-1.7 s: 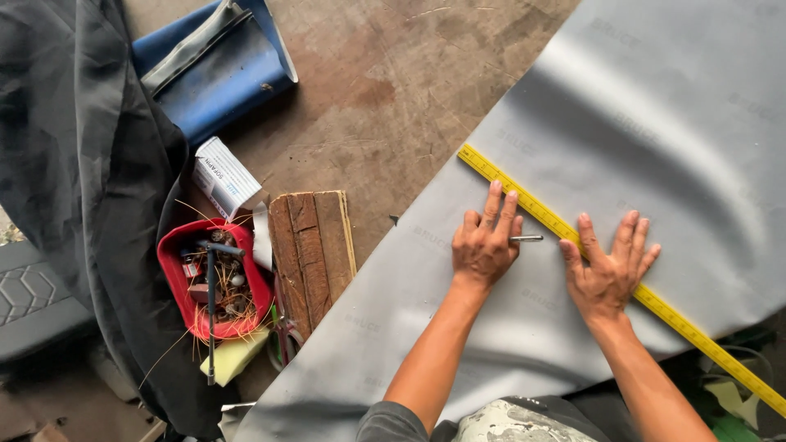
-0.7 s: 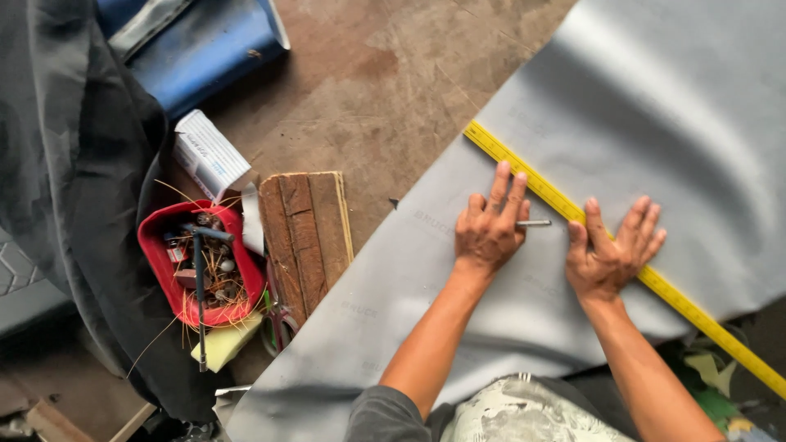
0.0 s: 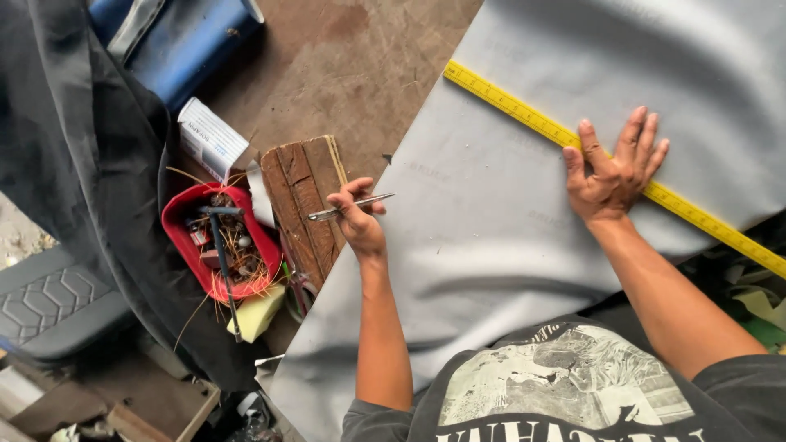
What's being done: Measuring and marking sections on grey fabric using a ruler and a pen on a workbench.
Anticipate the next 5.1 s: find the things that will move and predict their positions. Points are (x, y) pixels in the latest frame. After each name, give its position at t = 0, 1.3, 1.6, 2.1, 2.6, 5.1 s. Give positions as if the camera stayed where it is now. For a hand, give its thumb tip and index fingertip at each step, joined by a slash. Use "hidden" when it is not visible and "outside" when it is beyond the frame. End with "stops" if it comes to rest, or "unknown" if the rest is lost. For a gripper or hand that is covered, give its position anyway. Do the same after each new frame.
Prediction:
long yellow ruler: (620, 172) (652, 178) (652, 179) (654, 179) (656, 178) outside
slim pen: (351, 206) (525, 84) (526, 84) (527, 86) (527, 83) (363, 328)
large grey fabric sheet: (565, 166) (565, 166) (565, 166) (565, 166) (565, 166) outside
left hand: (332, 196)/(372, 181) (534, 92)/(543, 98) (536, 94)/(543, 99) (538, 92)/(545, 97) (539, 91)/(544, 95) (385, 300)/(370, 296)
right hand: (567, 149)/(581, 122) (566, 145)/(580, 120) (565, 145)/(579, 120) (566, 145)/(580, 119) (566, 144)/(581, 118) (696, 77)/(706, 52)

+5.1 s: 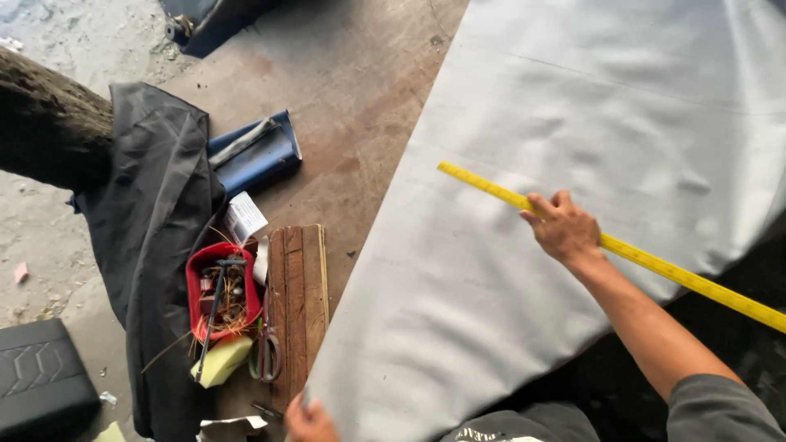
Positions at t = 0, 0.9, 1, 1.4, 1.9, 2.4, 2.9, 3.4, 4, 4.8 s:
long yellow ruler: (612, 243) (535, 177) (535, 180) (516, 172) (509, 171) (513, 171) (553, 186) stops
slim pen: (305, 400) (444, 168) (444, 170) (446, 170) (448, 171) (449, 172) (428, 130) (454, 137) (455, 138) (450, 155)
large grey fabric sheet: (553, 184) (534, 231) stops
left hand: (332, 378)/(319, 370) (433, 175)/(433, 153) (433, 174)/(432, 152) (434, 173)/(433, 149) (435, 171)/(436, 150) (436, 173)/(436, 151) (440, 124)/(445, 132) (460, 145)/(466, 145) (461, 146)/(467, 147) (460, 153)/(465, 140)
right hand: (526, 215)/(531, 204) (500, 176)/(512, 169) (500, 176)/(511, 171) (505, 174)/(513, 169) (508, 175)/(513, 170) (506, 174)/(512, 169) (503, 176)/(511, 170) stops

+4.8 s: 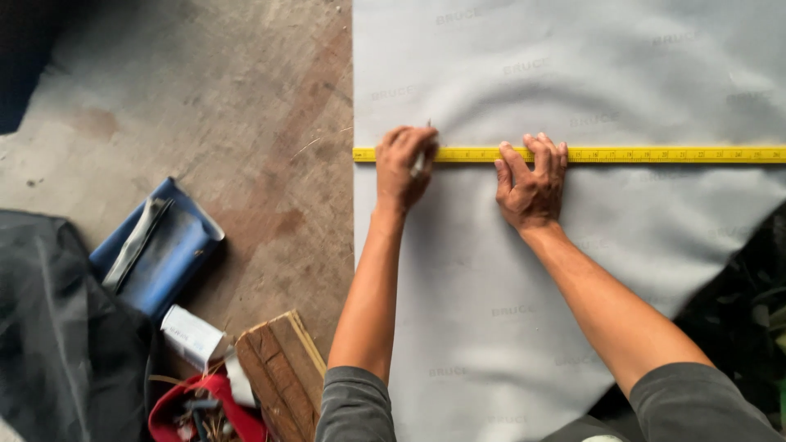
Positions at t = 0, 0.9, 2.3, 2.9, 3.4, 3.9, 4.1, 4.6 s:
long yellow ruler: (571, 155) (442, 316) (446, 373) (440, 378) (440, 374) (442, 342) (437, 319) (442, 314)
slim pen: (420, 157) outside outside outside outside outside outside outside
left hand: (432, 149)/(434, 132) outside outside outside outside outside stops
right hand: (495, 160)/(503, 146) (503, 392)/(510, 350) (434, 425)/(446, 355) (431, 416)/(445, 352) (433, 412)/(444, 353) (445, 369)/(459, 326) (444, 353)/(448, 312) (443, 361)/(441, 322)

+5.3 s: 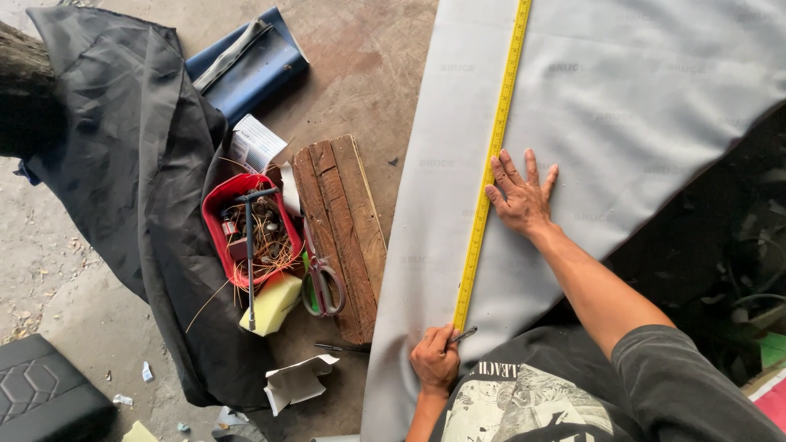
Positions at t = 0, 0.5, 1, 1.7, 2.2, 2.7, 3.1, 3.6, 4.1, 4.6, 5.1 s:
long yellow ruler: (496, 145) (485, 192) (484, 195) (486, 191) (487, 179) (495, 138) (499, 125) (497, 132) (495, 136) (497, 140) (489, 175)
slim pen: (459, 336) (460, 334) (461, 336) (457, 335) (473, 312) stops
left hand: (454, 330)/(454, 328) (453, 329)/(453, 325) (451, 330)/(453, 324) (447, 335)/(451, 325) (463, 317)/(464, 298) stops
right hand: (488, 185)/(493, 157) (477, 210)/(492, 159) (476, 226)/(492, 159) (475, 225)/(491, 159) (473, 225)/(490, 162) (488, 177)/(503, 120) (489, 175)/(499, 116) (489, 175)/(500, 116) (490, 174)/(501, 116) (490, 175)/(501, 117) (485, 194)/(500, 118)

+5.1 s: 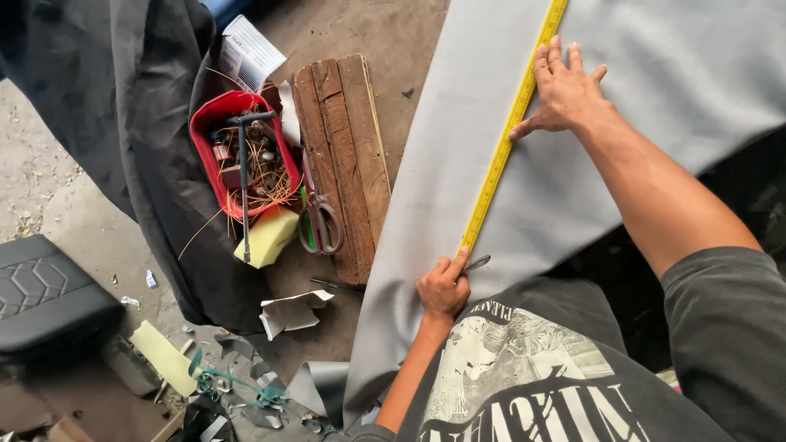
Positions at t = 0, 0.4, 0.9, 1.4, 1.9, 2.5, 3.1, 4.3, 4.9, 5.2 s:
long yellow ruler: (516, 118) (521, 109) (528, 84) (529, 84) (525, 105) (544, 62) (560, 2) (526, 97) (524, 98) (536, 65)
slim pen: (474, 265) (475, 265) (474, 265) (474, 264) (475, 265) (455, 146) outside (489, 155) (476, 188) (466, 129)
left hand: (457, 266)/(466, 247) (457, 267)/(466, 249) (462, 266)/(467, 250) (464, 266)/(468, 249) (461, 270)/(465, 251) (460, 136)/(473, 134) outside (490, 166)/(493, 162) (480, 187)/(477, 188) (496, 149)/(491, 147)

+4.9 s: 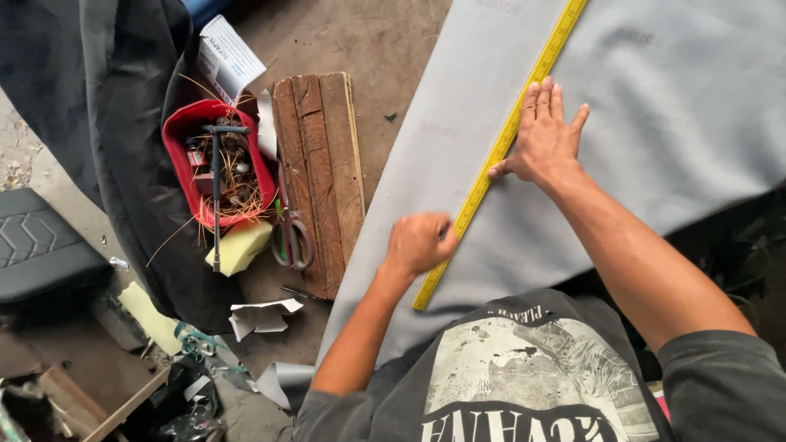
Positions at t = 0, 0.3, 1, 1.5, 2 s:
long yellow ruler: (505, 140) (517, 113) (578, 1) (552, 37) (567, 9)
slim pen: (443, 231) (438, 174) (455, 190) (451, 154) outside
left hand: (448, 230)/(445, 230) (465, 198)/(461, 194) (464, 210)/(469, 204) (471, 164)/(476, 151) outside
right hand: (487, 176)/(536, 83) (486, 176)/(533, 86) (555, 40)/outside (548, 46)/outside (550, 48)/outside

